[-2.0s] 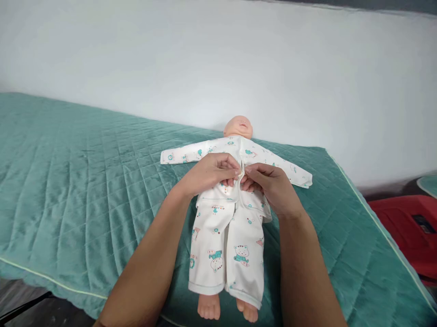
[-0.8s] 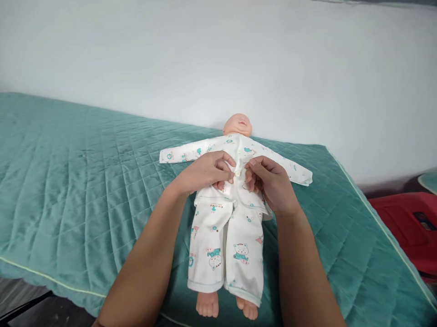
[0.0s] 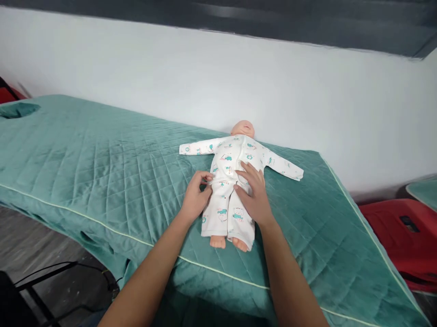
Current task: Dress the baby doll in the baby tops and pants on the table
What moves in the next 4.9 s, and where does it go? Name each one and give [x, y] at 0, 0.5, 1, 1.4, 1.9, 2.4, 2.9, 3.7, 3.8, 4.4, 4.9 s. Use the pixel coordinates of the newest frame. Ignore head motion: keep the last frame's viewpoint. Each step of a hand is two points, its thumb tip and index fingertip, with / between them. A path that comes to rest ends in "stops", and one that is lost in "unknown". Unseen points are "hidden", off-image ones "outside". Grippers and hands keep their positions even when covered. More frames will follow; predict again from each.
white baby pants with teal print: [229, 213] [229, 213] [229, 213] [229, 213] [229, 213] [229, 213] [229, 213] [230, 209] [230, 209] [232, 209] [233, 205]
left hand: [210, 187]/[214, 179] [209, 187]/[212, 186] [210, 185]/[213, 183] [206, 186]/[210, 185] [187, 155]/[186, 145] [179, 151]/[180, 142] [180, 156]/[179, 145] [210, 236]/[213, 237] [212, 234]/[216, 238] [205, 237]/[210, 228] [206, 236]/[209, 238]
right hand: [236, 185]/[234, 173] [261, 189]/[260, 184] [256, 193]/[258, 188] [256, 201]/[255, 195] [290, 180]/[301, 172] [289, 178]/[300, 174] [268, 217]/[275, 203] [245, 252]/[246, 237] [245, 243]/[243, 237] [244, 250]/[242, 238] [231, 240]/[226, 242]

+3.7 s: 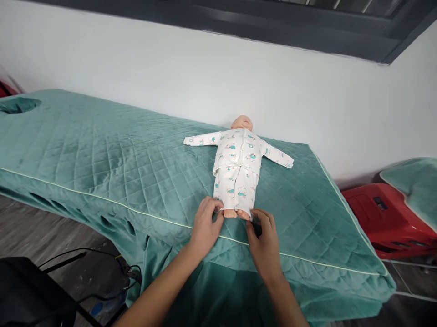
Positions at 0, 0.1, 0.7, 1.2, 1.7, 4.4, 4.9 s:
left hand: [221, 210]/[223, 210] [222, 208]/[226, 211] [216, 212]/[220, 204] [217, 209]/[220, 211] [213, 196]/[217, 189] unknown
right hand: [249, 221]/[249, 210] [249, 215]/[247, 210] [249, 217]/[248, 207] [238, 211]/[235, 213] [255, 204]/[254, 195] unknown

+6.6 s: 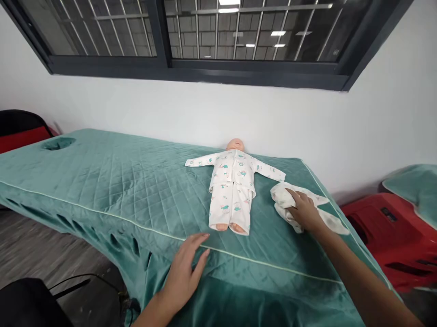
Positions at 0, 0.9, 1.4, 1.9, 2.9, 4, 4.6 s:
cream baby garment with green print: [304, 206] [310, 216] stops
left hand: [204, 251]/[208, 235] [235, 151]/[240, 150] [235, 152]/[240, 151] [235, 152]/[239, 151] [235, 153]/[241, 152] [235, 153]/[241, 151] [235, 154]/[237, 150]
right hand: [290, 206]/[287, 189] [238, 154]/[238, 151] stops

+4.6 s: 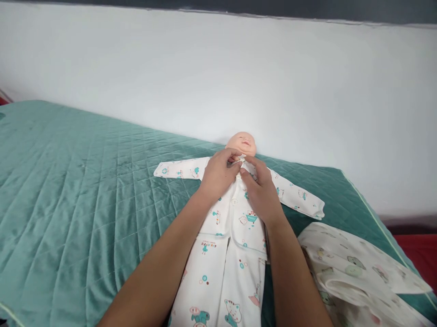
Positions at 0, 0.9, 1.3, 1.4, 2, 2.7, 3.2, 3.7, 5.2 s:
left hand: [238, 163]/[242, 156] [237, 164]/[245, 156] [237, 164]/[247, 151] [236, 164]/[247, 152] [235, 162]/[249, 157] [232, 184]/[240, 173] [237, 178]/[241, 167] [239, 174]/[243, 167] [236, 179]/[246, 175]
right hand: [243, 170]/[241, 157] [244, 169]/[244, 161] [243, 168]/[240, 162] [243, 169]/[240, 160] [249, 168]/[248, 157] [245, 179]/[250, 163] [243, 194]/[243, 181] [244, 193]/[239, 180] unknown

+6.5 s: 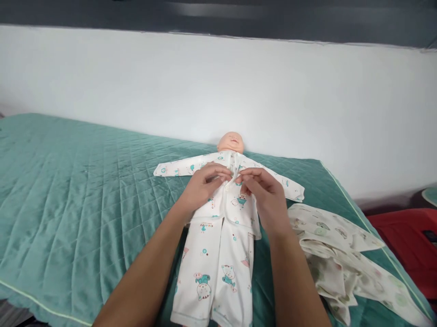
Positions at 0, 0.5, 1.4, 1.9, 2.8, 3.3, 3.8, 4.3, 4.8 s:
left hand: [227, 177]/[232, 175] [224, 188]/[228, 183] [224, 190]/[228, 183] [224, 189]/[227, 183] [221, 190]/[226, 176] [220, 190]/[225, 178] [220, 191]/[225, 181] [223, 191]/[225, 184] [227, 191]/[230, 182]
right hand: [244, 175]/[240, 175] [239, 179]/[234, 178] [227, 192]/[228, 189] [228, 191]/[230, 186] [232, 190]/[232, 184] [232, 191]/[231, 189] [230, 191]/[230, 194] [231, 190]/[229, 194] [231, 186]/[229, 195]

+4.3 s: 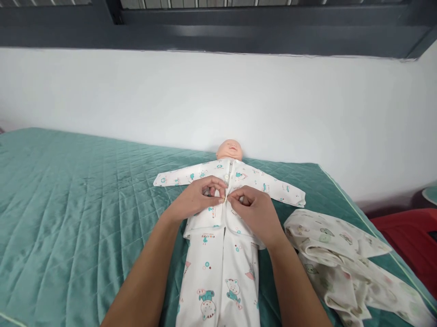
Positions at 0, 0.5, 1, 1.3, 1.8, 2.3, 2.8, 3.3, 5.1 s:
white baby top with teal print: [227, 194] [228, 194] [228, 192] [230, 193] [235, 185] [240, 183] [256, 187] stops
left hand: [224, 200]/[226, 192] [228, 199]/[231, 190] [228, 199]/[232, 190] [227, 199]/[232, 192] [204, 168]/[199, 166] [207, 176]/[204, 177] [171, 183]/[180, 174] [202, 172]/[206, 164] [195, 177]/[197, 165]
right hand: [231, 198]/[229, 202] [232, 194]/[230, 203] [228, 193]/[232, 200] [237, 186]/[240, 196] [253, 180]/[253, 188] [253, 184]/[260, 194] [275, 187]/[278, 194] [266, 190]/[262, 178] unknown

